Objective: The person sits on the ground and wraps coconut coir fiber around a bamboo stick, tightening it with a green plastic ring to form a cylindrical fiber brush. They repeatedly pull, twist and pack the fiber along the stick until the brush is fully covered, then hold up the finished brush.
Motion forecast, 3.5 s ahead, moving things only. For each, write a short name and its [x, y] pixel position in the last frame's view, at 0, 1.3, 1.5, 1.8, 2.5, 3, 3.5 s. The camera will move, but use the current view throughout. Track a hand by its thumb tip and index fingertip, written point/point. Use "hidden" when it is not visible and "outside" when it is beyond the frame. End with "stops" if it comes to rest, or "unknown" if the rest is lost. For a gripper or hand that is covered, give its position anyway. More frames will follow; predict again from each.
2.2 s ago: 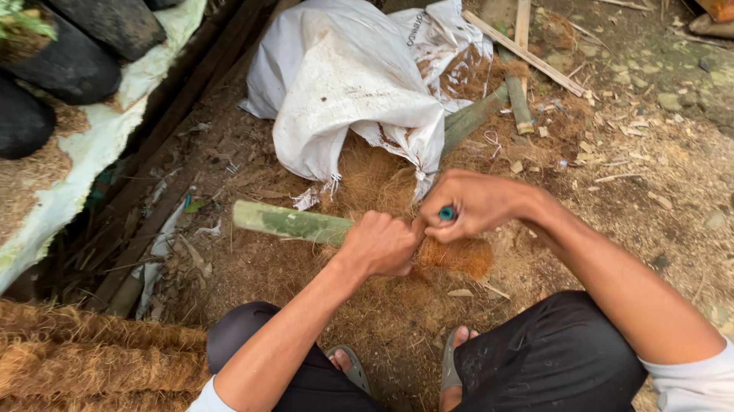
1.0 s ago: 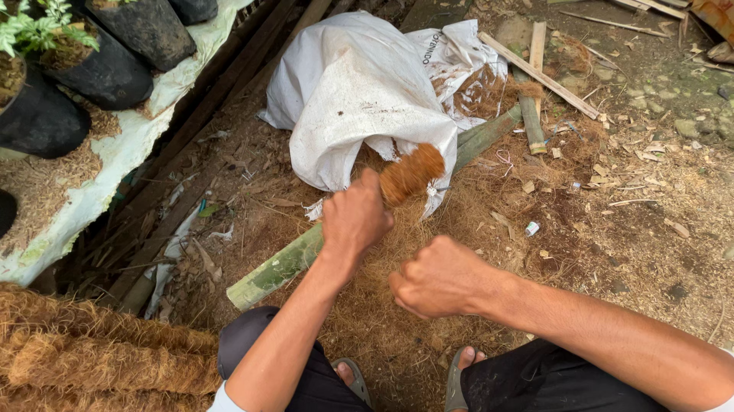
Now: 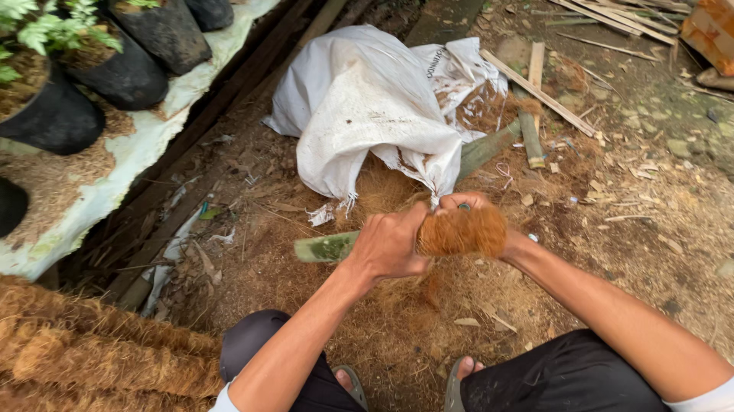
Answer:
bamboo stick wrapped in coir: [401, 238] [404, 221] [405, 216] [411, 209] [369, 190] [348, 235] [396, 231]
thread spool with green plastic core: [463, 207] [447, 211] [455, 203] [462, 197] [455, 201] [434, 268] hidden
left hand: [417, 247]/[418, 220] [415, 236]/[395, 164] [417, 231]/[395, 162] [420, 224]/[409, 174] [385, 189]/[373, 173] [393, 227]/[389, 226] [400, 229]/[396, 219]
right hand: [443, 214]/[463, 228] [416, 202]/[422, 217] [426, 193]/[419, 200] [431, 183]/[436, 205] [428, 192]/[434, 184] [427, 257]/[435, 266] [444, 221]/[454, 227]

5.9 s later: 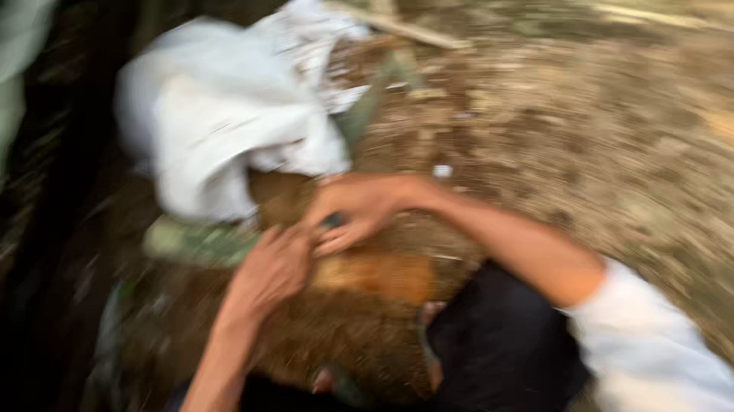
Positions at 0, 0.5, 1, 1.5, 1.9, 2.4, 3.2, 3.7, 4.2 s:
bamboo stick wrapped in coir: [292, 261] [294, 247] [241, 208] [261, 231] [273, 245] [306, 262] [324, 266] [299, 238] [270, 194]
thread spool with green plastic core: [333, 221] [322, 190] hidden hidden hidden [320, 223] [332, 235] [316, 189] [298, 191]
left hand: [314, 248]/[317, 231] [284, 237]/[280, 222] [252, 226]/[220, 185] [297, 246]/[285, 190] [305, 249]/[282, 211] [338, 295]/[309, 249] [333, 255]/[314, 258] [293, 227]/[285, 213] [293, 226]/[256, 182]
right hand: [312, 261]/[328, 245] [303, 227]/[332, 204] [305, 245]/[313, 247] [328, 220]/[333, 220] [318, 242]/[325, 239] [312, 252]/[333, 230] [335, 260]/[344, 243] [293, 218]/[318, 204] [264, 205]/[277, 207]

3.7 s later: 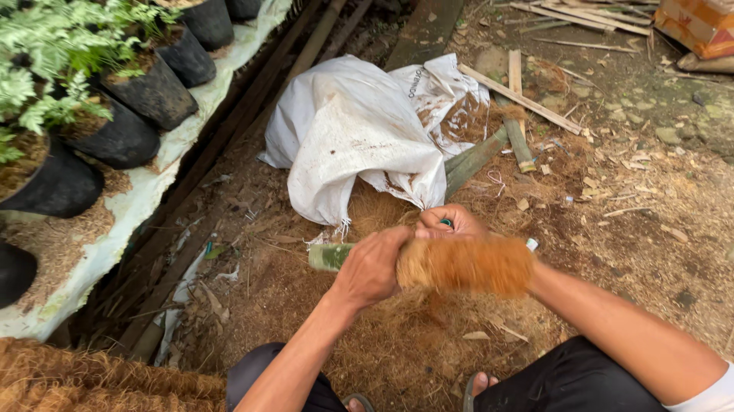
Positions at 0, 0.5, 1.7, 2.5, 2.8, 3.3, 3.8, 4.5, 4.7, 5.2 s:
bamboo stick wrapped in coir: [411, 262] [398, 214] [397, 210] [410, 215] [399, 208] [415, 212] [497, 174] [531, 169] [554, 162] [533, 172]
thread spool with green plastic core: [446, 223] [424, 220] [454, 230] [454, 225] [457, 212] [444, 217] [545, 177] [544, 201] [575, 197] [571, 205]
clump of loose coir fiber: hidden hidden hidden hidden hidden hidden [401, 269] [401, 269] [385, 254] [389, 247]
left hand: [407, 250]/[408, 235] [409, 249]/[389, 201] [402, 219]/[413, 205] [422, 242]/[434, 235] [409, 220]/[419, 218] [423, 244]/[393, 186] [390, 293]/[394, 285] [417, 243]/[421, 232] [392, 237]/[395, 242] [383, 236]/[381, 225]
right hand: [418, 242]/[440, 237] [394, 222]/[397, 227] [421, 225]/[445, 238] [421, 233]/[427, 226] [421, 218]/[434, 222] [413, 209]/[415, 190] [511, 169]/[521, 189] [517, 186]/[540, 212] [544, 179]/[555, 197] [528, 197]/[554, 219]

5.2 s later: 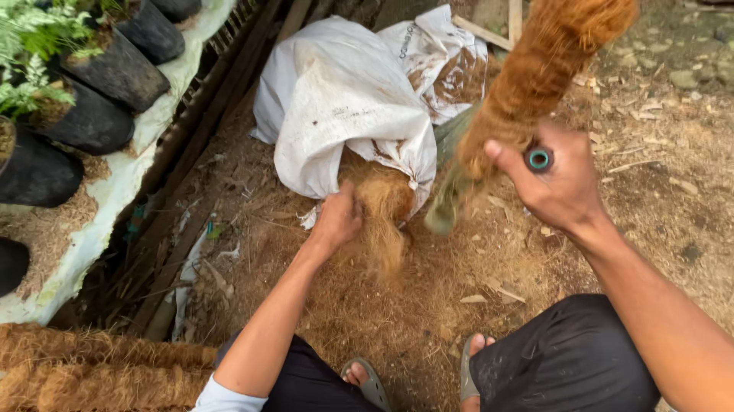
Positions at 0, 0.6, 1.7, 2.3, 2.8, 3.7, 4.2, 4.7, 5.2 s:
bamboo stick wrapped in coir: [499, 126] [410, 205] [472, 180] [500, 171] [512, 176] [473, 188] [422, 191] [435, 224] [510, 188]
thread spool with green plastic core: [539, 159] [446, 205] [514, 166] [544, 154] [541, 157] [506, 164] [463, 188] [469, 193] [549, 161]
clump of loose coir fiber: [381, 215] [382, 180] [383, 203] [369, 201] [363, 212] [261, 189] [376, 166] [331, 179] [212, 186]
left hand: [361, 204]/[358, 193] [365, 187]/[372, 167] [269, 184]/[286, 175] [219, 202]/[220, 191] [196, 239]/[192, 244] [240, 170]/[233, 154] [358, 149]/[362, 139] [218, 125]/[227, 110] [173, 169]/[153, 157]
right hand: [494, 153]/[523, 175] [406, 220]/[445, 221] [477, 180]/[512, 184] [508, 167]/[542, 175] [508, 169]/[544, 182] [476, 184]/[510, 190] [434, 209]/[461, 205] [447, 217]/[473, 220] [523, 181]/[536, 172]

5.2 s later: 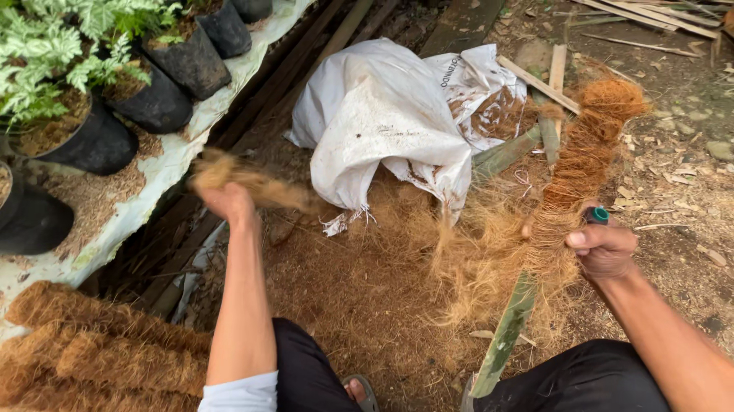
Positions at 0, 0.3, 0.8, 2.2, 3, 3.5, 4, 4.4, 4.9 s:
bamboo stick wrapped in coir: [553, 235] [516, 226] [513, 208] [489, 191] [490, 184] [494, 186] [485, 188] [480, 195] [435, 185]
thread spool with green plastic core: [598, 215] [564, 215] [559, 207] [528, 191] [521, 198] [521, 202] [515, 205] [507, 220] [504, 191]
clump of loose coir fiber: [247, 181] [415, 225] [420, 213] [406, 193] [442, 209] [440, 210] [441, 208] [449, 222] [424, 211]
left hand: [228, 162]/[212, 147] [403, 195]/[387, 155] [410, 201]/[415, 173] [407, 197]/[398, 184] [429, 240]/[453, 188] [460, 234]/[445, 188] [470, 219]/[432, 174] [462, 248]/[439, 186] [449, 221]/[444, 206]
right hand: [568, 231]/[582, 224] [536, 230]/[553, 229] [527, 219]/[552, 223] [497, 182]/[510, 202] [491, 188]/[511, 203] [491, 190]/[511, 203] [485, 195]/[501, 209] [475, 211]/[494, 225] [477, 191]/[471, 191]

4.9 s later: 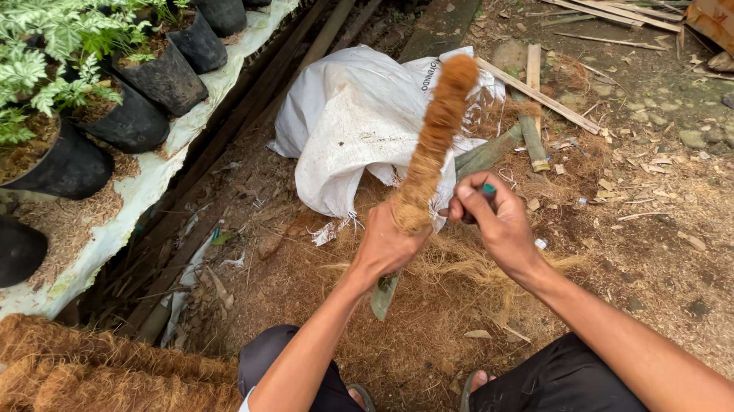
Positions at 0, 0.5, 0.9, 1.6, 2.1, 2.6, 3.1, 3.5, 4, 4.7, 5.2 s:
bamboo stick wrapped in coir: [419, 189] [466, 211] [528, 184] [568, 174] [516, 196] [499, 204] [490, 194] [473, 200] [468, 201] [409, 180] [345, 175]
thread spool with green plastic core: [486, 191] hidden hidden hidden hidden hidden hidden hidden hidden [476, 222] [502, 225]
clump of loose coir fiber: [409, 215] [446, 228] [473, 224] [493, 195] [451, 226] [442, 228] [427, 213] [414, 224] [440, 231] [401, 217] [344, 204]
left hand: [435, 225]/[429, 209] [462, 257]/[429, 197] [460, 254]/[447, 206] [429, 232]/[438, 219] [449, 263]/[424, 188] [454, 257]/[420, 183] [452, 220]/[429, 166] [455, 240]/[468, 224] [428, 245]/[432, 190] [424, 228]/[410, 191] [356, 204]/[350, 166]
right hand: [460, 193]/[454, 194] [433, 232]/[435, 202] [486, 194]/[482, 190] [540, 173]/[537, 194] [477, 201]/[482, 191] [447, 223]/[455, 202] [451, 203]/[454, 222] [432, 217]/[438, 224] [435, 225]/[445, 214] [446, 211]/[438, 206] [468, 213]/[451, 208]

